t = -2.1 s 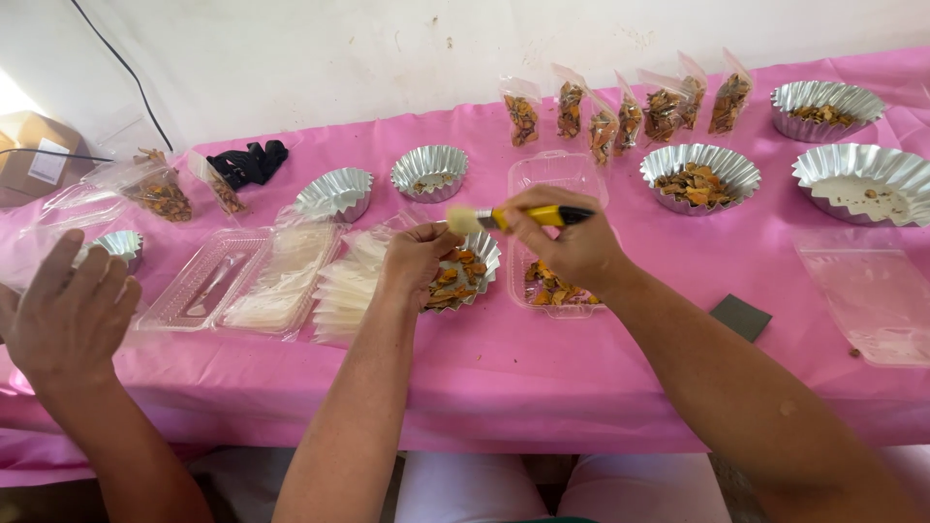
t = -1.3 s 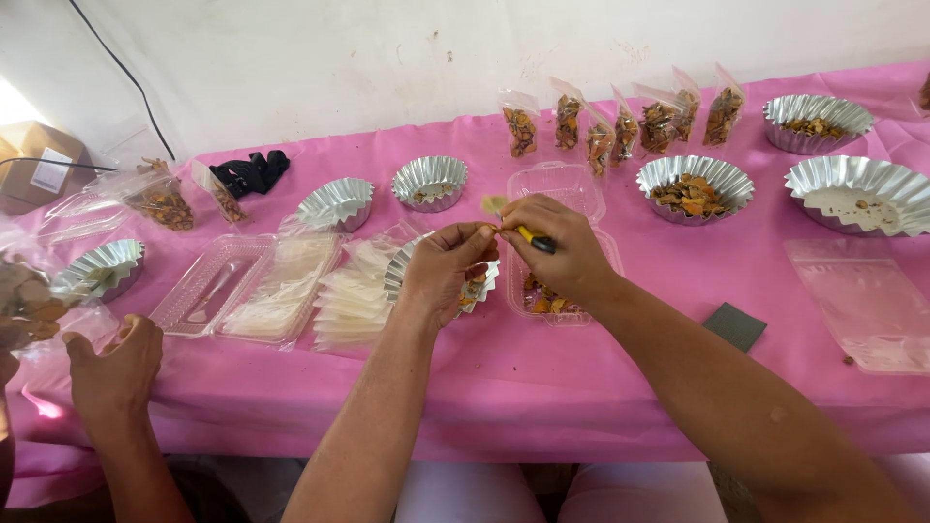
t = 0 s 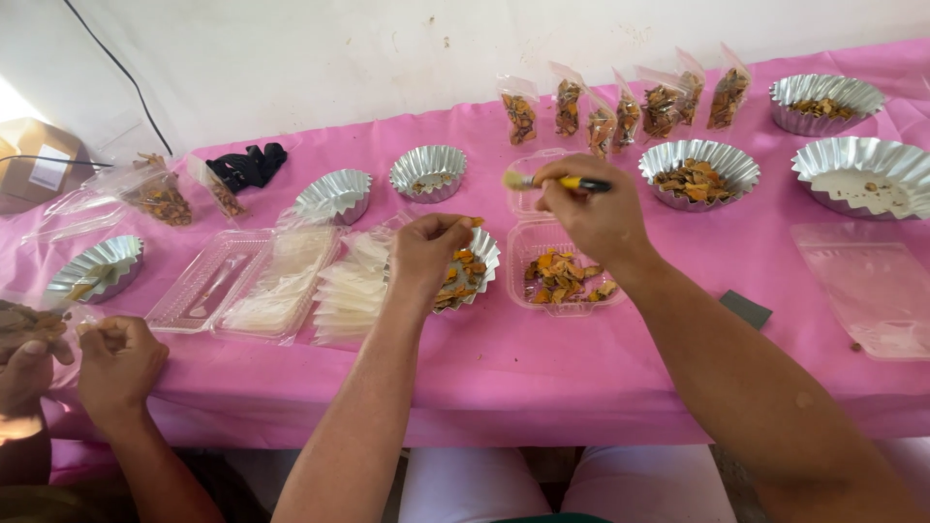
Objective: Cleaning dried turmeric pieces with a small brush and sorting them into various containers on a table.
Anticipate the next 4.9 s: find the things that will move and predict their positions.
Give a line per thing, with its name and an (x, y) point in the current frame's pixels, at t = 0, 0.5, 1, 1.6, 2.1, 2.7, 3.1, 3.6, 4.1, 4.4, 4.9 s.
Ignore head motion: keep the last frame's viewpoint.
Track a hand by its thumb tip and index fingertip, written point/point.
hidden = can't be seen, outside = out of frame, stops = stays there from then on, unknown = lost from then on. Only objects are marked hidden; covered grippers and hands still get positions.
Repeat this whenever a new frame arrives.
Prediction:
yellow-handled paintbrush: (555, 182) (570, 171) (546, 186) (525, 201) (509, 214) (544, 184) (545, 182) (564, 168) (572, 163) (578, 171) (585, 164)
dried turmeric slice: hidden hidden (456, 237) (456, 222) (483, 240) hidden hidden hidden hidden hidden hidden
dark dried turmeric piece: hidden hidden hidden hidden hidden hidden hidden (504, 234) (502, 215) (491, 215) hidden
left hand: (475, 220)/(473, 221) (443, 250)/(453, 250) (450, 237)/(451, 239) (450, 224)/(454, 227) (483, 232)/(485, 229) (516, 265)/(523, 260) (524, 273)/(527, 264) (509, 246)/(501, 232) (504, 228)/(495, 224) (498, 226)/(490, 226) (462, 251)/(473, 246)
right hand: (547, 193)/(536, 188) (561, 177)/(548, 172) (537, 186)/(523, 183) (516, 203)/(509, 202) (495, 228)/(494, 223) (537, 190)/(531, 183) (536, 186)/(531, 181) (547, 177)/(542, 168) (553, 162)/(548, 154) (557, 177)/(550, 174) (571, 164)/(566, 163)

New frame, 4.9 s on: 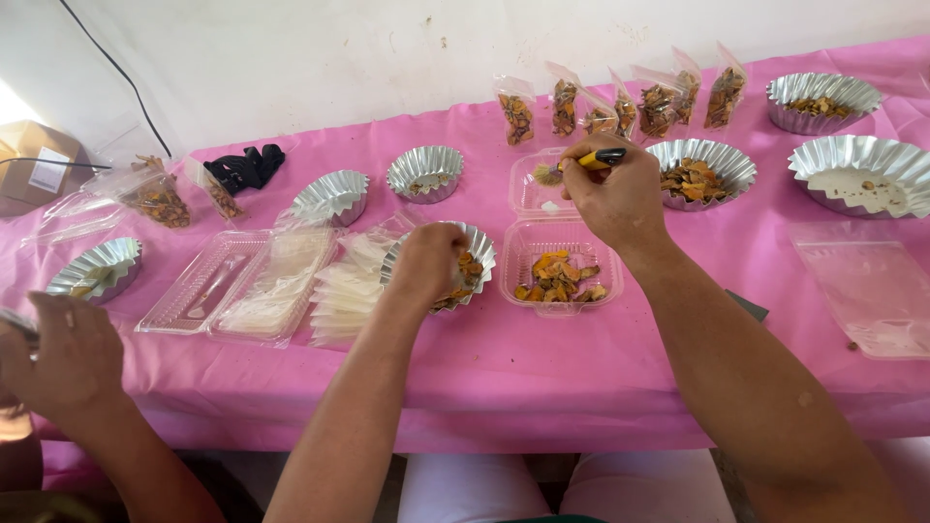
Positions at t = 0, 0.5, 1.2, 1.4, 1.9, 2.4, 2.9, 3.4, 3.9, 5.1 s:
yellow-handled paintbrush: (578, 164) (571, 172) (516, 208) (526, 199) (550, 179) (557, 176) (614, 138) (603, 144) (573, 163) (592, 153)
left hand: (459, 251)/(470, 246) (444, 251)/(447, 249) (449, 225)/(451, 225) (454, 225)/(458, 225) (455, 217)/(457, 212) (456, 218)/(456, 212) (541, 237)/(541, 228) (464, 269)/(470, 261) (440, 246)/(441, 238) (458, 256)/(464, 247)
right hand: (565, 164)/(560, 163) (557, 173)/(550, 172) (499, 210)/(490, 208) (519, 200)/(509, 197) (541, 170)/(535, 171) (559, 160)/(562, 159) (612, 123)/(618, 123) (593, 129)/(598, 129) (565, 155)/(568, 151) (574, 144)/(571, 142)

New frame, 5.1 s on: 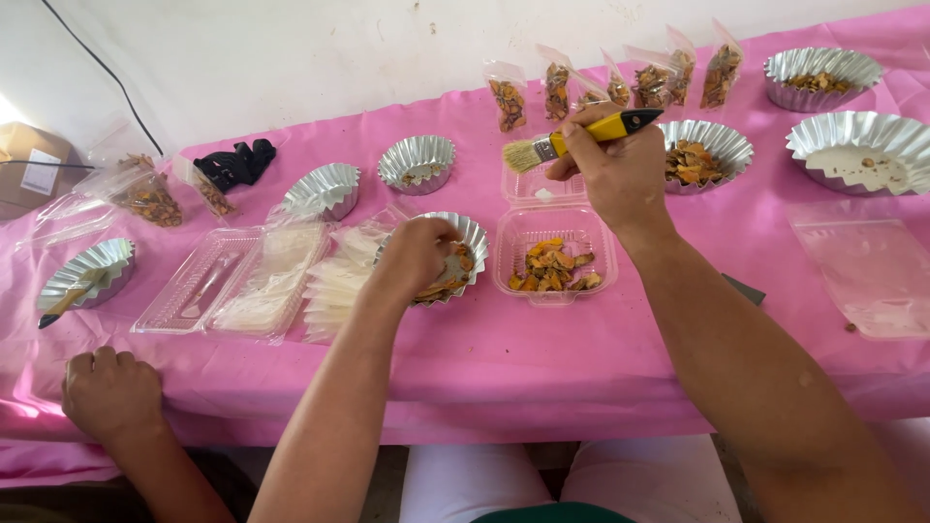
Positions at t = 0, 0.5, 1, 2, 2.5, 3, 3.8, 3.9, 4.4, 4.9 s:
yellow-handled paintbrush: (581, 138) (561, 151) (512, 188) (520, 181) (508, 192) (616, 117) (593, 135) (592, 137) (585, 141) (508, 201)
fluted metal tin of turmeric: (436, 257) (436, 257) (436, 257) (436, 257) (436, 257) (436, 257) (404, 270) (416, 265) (429, 267) (429, 267)
dried turmeric slice: hidden hidden (439, 229) (434, 214) (432, 206) hidden hidden hidden hidden hidden
left hand: (451, 247)/(457, 238) (434, 247)/(437, 242) (437, 242)/(436, 233) (431, 237)/(441, 236) (436, 217)/(436, 216) (505, 238)/(518, 230) (413, 298)/(414, 299) (447, 289)/(459, 289) (437, 258)/(443, 249) (436, 247)/(436, 212)
right hand: (562, 129)/(559, 126) (546, 145)/(538, 148) (495, 190)/(487, 185) (509, 175)/(503, 174) (498, 186)/(494, 185) (606, 101)/(602, 106) (577, 121)/(571, 129) (576, 120)/(570, 130) (567, 132)/(563, 135) (501, 207)/(488, 203)

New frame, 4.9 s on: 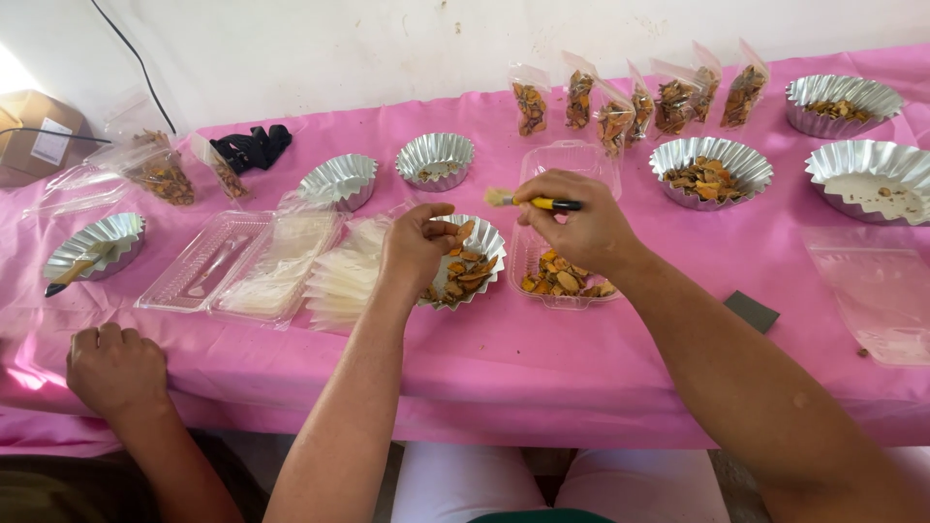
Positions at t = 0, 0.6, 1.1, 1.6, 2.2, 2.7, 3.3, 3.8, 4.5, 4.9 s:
yellow-handled paintbrush: (532, 202) (520, 212) (525, 212) (513, 210) (521, 210) (586, 158) (578, 167) (539, 202) (524, 199) (525, 196)
long orange turmeric slice: (461, 232) (491, 223) (483, 209) (478, 213) (453, 213) hidden hidden hidden hidden hidden
dried turmeric slice: hidden hidden hidden hidden hidden hidden hidden hidden (491, 215) (472, 226)
left hand: (452, 243)/(454, 208) (485, 234)/(489, 197) (486, 228)/(489, 193) (471, 215)/(471, 204) (447, 214)/(448, 206) (515, 240)/(525, 225) (461, 249)/(467, 243) (468, 233)/(468, 222) (486, 219)/(488, 214) (468, 220)/(465, 211)
right hand: (524, 207)/(513, 202) (504, 225)/(503, 210) (505, 225)/(505, 217) (510, 224)/(499, 217) (520, 217)/(507, 210) (575, 155)/(569, 152) (562, 163)/(551, 160) (527, 202)/(513, 202) (509, 215)/(499, 212) (513, 210)/(505, 201)

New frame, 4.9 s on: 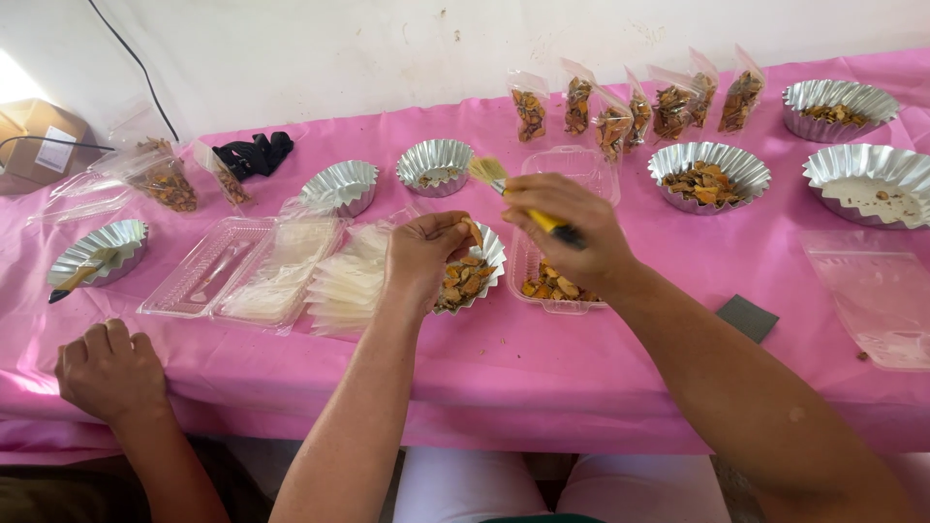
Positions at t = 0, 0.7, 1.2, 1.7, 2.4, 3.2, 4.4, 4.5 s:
yellow-handled paintbrush: (525, 202) (542, 213) (615, 156) (590, 174) (536, 210) (519, 214) (537, 209) (518, 218)
broad dried turmeric slice: hidden hidden hidden hidden hidden (490, 224) (459, 221) (453, 221)
left hand: (468, 225)/(465, 217) (463, 216)/(463, 208) (520, 225)/(523, 225) (467, 285)/(470, 280) (452, 242)/(454, 226) (479, 225)/(470, 182) (443, 221)/(445, 205) (445, 223)/(447, 207)
right hand: (513, 216)/(505, 208) (528, 206)/(523, 221) (605, 137)/(594, 147) (576, 157)/(569, 172) (523, 204)/(514, 212) (500, 226)/(494, 203) (525, 209)/(513, 213) (511, 215)/(505, 222)

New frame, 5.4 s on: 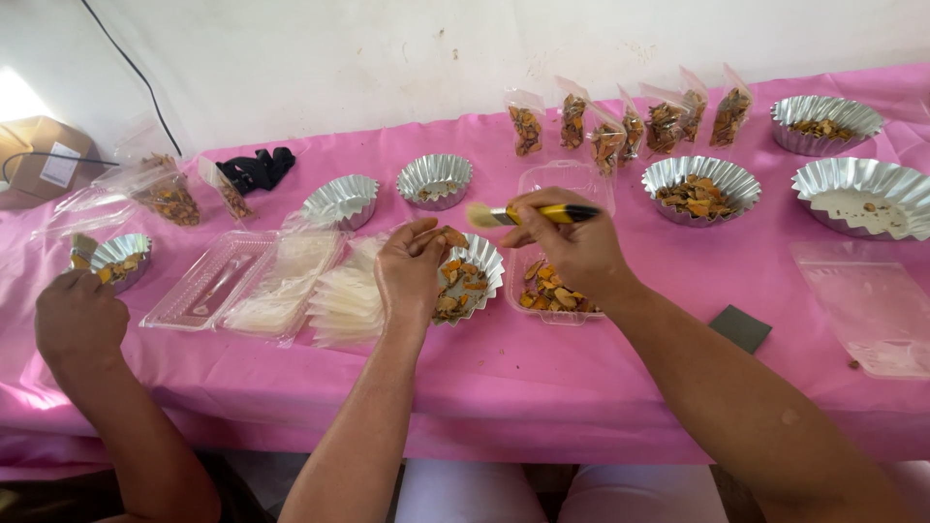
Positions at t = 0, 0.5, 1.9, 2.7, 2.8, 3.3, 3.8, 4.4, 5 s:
yellow-handled paintbrush: (532, 215) (521, 230) (547, 209) (520, 226) (511, 241) (509, 232) (531, 227) (569, 185) (560, 196)
left hand: (442, 238)/(433, 219) (456, 239)/(449, 220) (440, 261)/(445, 256) (476, 257)/(474, 248) (492, 259)/(493, 248) (488, 248)/(487, 245) (461, 249)/(460, 245) (490, 263)/(506, 254) (441, 274)/(449, 263)
right hand: (520, 212)/(513, 213) (513, 229)/(506, 237) (534, 203)/(523, 207) (507, 233)/(499, 231) (498, 252)/(490, 243) (517, 252)/(498, 247) (522, 228)/(511, 228) (554, 185)/(546, 183) (547, 194)/(538, 192)

